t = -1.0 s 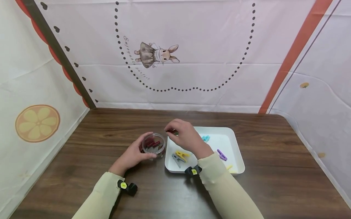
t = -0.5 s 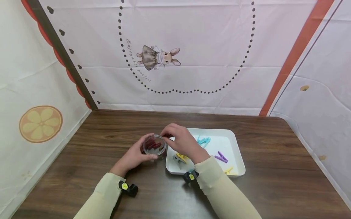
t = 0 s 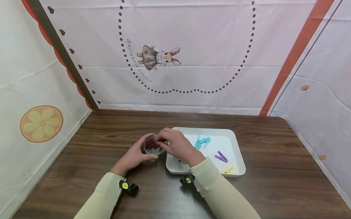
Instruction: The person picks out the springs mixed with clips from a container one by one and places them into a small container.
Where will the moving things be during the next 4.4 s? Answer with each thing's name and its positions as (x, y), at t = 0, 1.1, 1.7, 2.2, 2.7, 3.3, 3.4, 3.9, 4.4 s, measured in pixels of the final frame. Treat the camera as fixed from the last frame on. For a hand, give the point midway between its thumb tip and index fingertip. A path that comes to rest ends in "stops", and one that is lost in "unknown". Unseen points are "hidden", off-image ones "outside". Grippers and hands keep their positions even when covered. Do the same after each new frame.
right hand: (154, 143) (154, 146) (154, 146) (154, 146) (154, 144) (160, 136) (162, 135) (167, 128) (169, 129)

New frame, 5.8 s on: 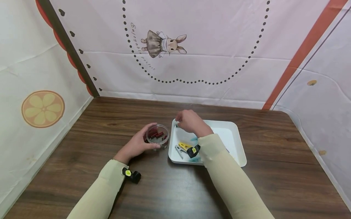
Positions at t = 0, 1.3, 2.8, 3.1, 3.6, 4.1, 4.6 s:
right hand: (175, 123) (176, 130) (175, 127) (175, 127) (174, 127) (173, 126) (169, 127)

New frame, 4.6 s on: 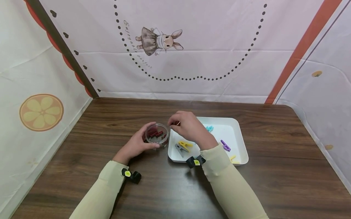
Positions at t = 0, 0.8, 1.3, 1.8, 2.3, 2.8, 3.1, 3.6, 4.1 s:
small dark green spring: (177, 123) (172, 126) (169, 128) (163, 130) (159, 134) (158, 135) (156, 139) stops
right hand: (167, 127) (163, 129) (160, 130) (158, 131) (156, 134) (156, 134) (156, 134) (158, 134) (162, 133)

